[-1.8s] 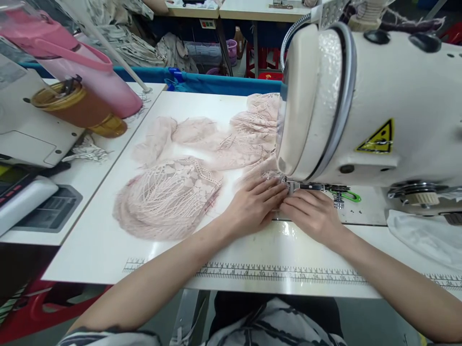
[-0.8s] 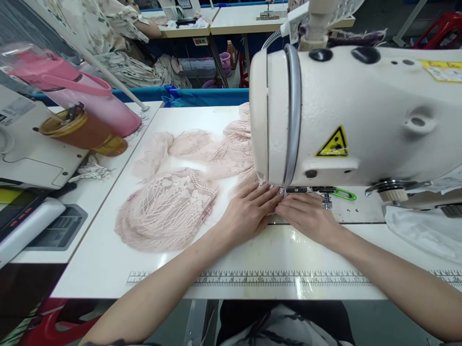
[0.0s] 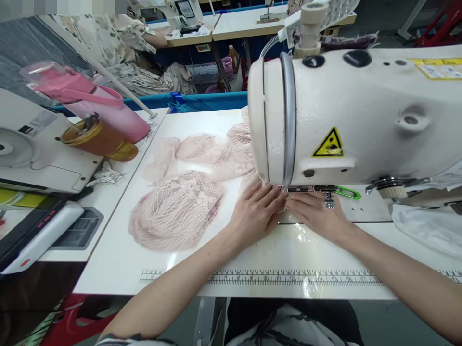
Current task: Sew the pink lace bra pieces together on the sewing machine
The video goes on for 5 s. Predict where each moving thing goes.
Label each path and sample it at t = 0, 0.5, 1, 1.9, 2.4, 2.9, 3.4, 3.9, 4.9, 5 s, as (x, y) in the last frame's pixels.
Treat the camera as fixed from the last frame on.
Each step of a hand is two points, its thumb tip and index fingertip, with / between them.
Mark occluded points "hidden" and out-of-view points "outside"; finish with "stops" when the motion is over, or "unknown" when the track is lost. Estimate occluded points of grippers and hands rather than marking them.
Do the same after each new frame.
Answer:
pink lace bra piece: (258, 183) (261, 181) (261, 181) (264, 181) (263, 180) (262, 179) (262, 178) (261, 177) (269, 191) (271, 199)
green thread snips: (347, 192) (347, 192) (347, 192) (347, 192) (347, 192) (347, 192) (347, 192) (347, 192) (327, 190) (331, 194)
left hand: (279, 209)/(287, 195) (279, 211)/(288, 196) (278, 211)/(290, 200) (270, 207)/(281, 196) (276, 209)/(282, 195) (277, 209)/(281, 194) (279, 208)/(282, 192) (277, 205)/(280, 188) (256, 187)/(262, 182) (267, 199)/(274, 197)
right hand: (295, 202)/(292, 205) (297, 201)/(292, 200) (297, 199)/(289, 197) (287, 207)/(285, 197) (288, 206)/(286, 197) (288, 207)/(286, 197) (289, 205)/(285, 191) (290, 204)/(289, 190) (339, 196)/(330, 186) (350, 202)/(335, 190)

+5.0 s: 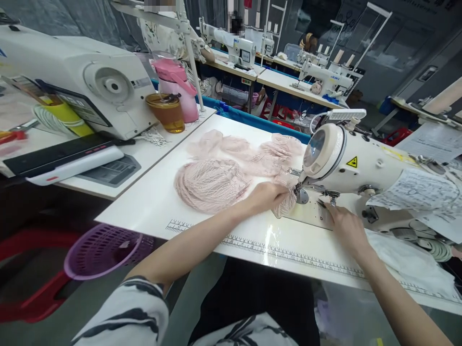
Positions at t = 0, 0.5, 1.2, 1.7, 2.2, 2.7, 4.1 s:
green thread snips: (326, 207) (330, 229) (334, 229) (335, 238) (294, 236) (289, 233) (342, 237)
left hand: (286, 194)/(290, 196) (279, 191)/(277, 186) (285, 262)/(279, 256) (288, 233)/(284, 239) (286, 236)/(283, 243) (286, 237)/(282, 243) (327, 281)/(323, 287)
right hand: (337, 215)/(327, 206) (340, 238)/(332, 227) (343, 238)/(337, 227) (332, 241)/(332, 231) (304, 238)/(297, 234) (299, 237)/(293, 232) (332, 269)/(339, 290)

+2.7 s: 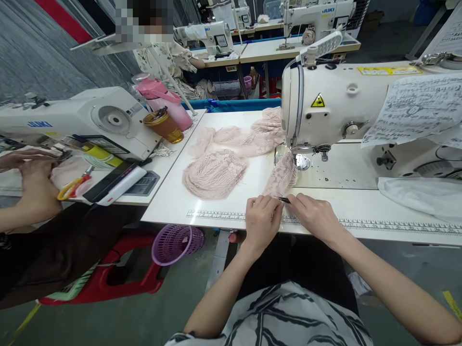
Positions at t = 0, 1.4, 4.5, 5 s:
pink lace bra piece: (215, 173) (215, 173) (215, 168) (215, 158)
green thread snips: (288, 201) (351, 193) stops
left hand: (281, 204)/(280, 210) (327, 235)/(324, 242) (232, 174)/(233, 177) (207, 149)/(216, 156)
right hand: (297, 202)/(291, 199) (331, 224)/(344, 243) unknown

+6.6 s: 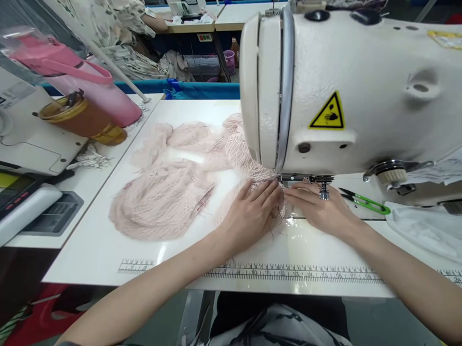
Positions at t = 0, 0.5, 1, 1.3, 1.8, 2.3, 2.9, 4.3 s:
pink lace bra piece: (254, 208) (253, 203) (252, 204) (252, 204) (256, 203) (251, 209) (263, 195) (261, 191)
left hand: (272, 208)/(281, 190) (269, 203)/(279, 185) (270, 204)/(281, 187) (271, 203)/(282, 186) (272, 203)/(283, 189) (236, 252)/(246, 250) (253, 202)/(260, 212) (265, 205)/(280, 192)
right hand: (305, 197)/(286, 197) (305, 195)/(285, 193) (303, 195)/(285, 192) (302, 196)/(284, 193) (299, 198)/(286, 197) (304, 214)/(278, 208) (290, 209)/(283, 207) (286, 206)/(276, 209)

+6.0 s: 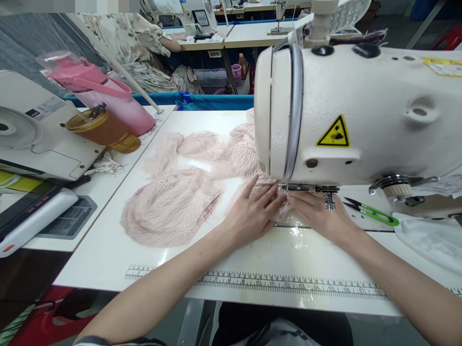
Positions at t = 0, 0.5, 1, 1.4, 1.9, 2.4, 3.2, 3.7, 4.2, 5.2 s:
left hand: (279, 212)/(286, 196) (277, 211)/(286, 197) (270, 212)/(282, 203) (275, 209)/(275, 206) (270, 210)/(282, 199) (266, 206)/(280, 197) (273, 210)/(279, 195) (278, 212)/(283, 196) (279, 210)/(286, 196) (273, 210)/(274, 196)
right hand: (299, 203)/(291, 202) (297, 202)/(290, 200) (298, 207)/(285, 207) (285, 207)/(283, 211) (286, 209)/(280, 211) (286, 209)/(278, 215) (295, 205)/(283, 209) (300, 202)/(291, 203) (303, 199)/(295, 200) (288, 209)/(286, 214)

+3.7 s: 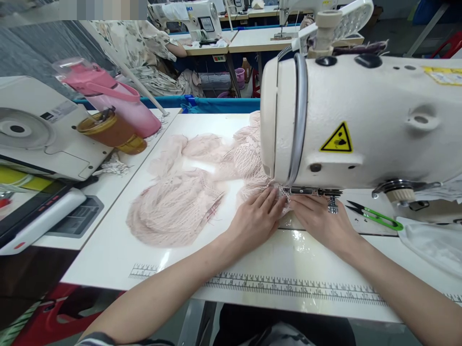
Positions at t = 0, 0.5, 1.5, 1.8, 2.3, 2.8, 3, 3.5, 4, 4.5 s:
pink lace bra piece: (265, 196) (265, 195) (273, 202) (274, 204) (269, 203) (268, 203) (268, 204) (268, 202) stops
left hand: (280, 214)/(285, 199) (281, 212)/(288, 198) (276, 212)/(277, 198) (273, 214)/(268, 220) (277, 218)/(273, 222) (275, 223)/(286, 202) (275, 223)/(287, 203) (273, 219)/(287, 202) (276, 221)/(286, 199) (279, 219)/(290, 200)
right hand: (303, 204)/(293, 205) (306, 201)/(298, 202) (291, 211)/(288, 216) (288, 224)/(285, 225) (286, 229)/(280, 233) (284, 227)/(279, 231) (283, 228)/(279, 232) (281, 229)/(276, 232) (286, 221)/(283, 227) (299, 213)/(293, 220)

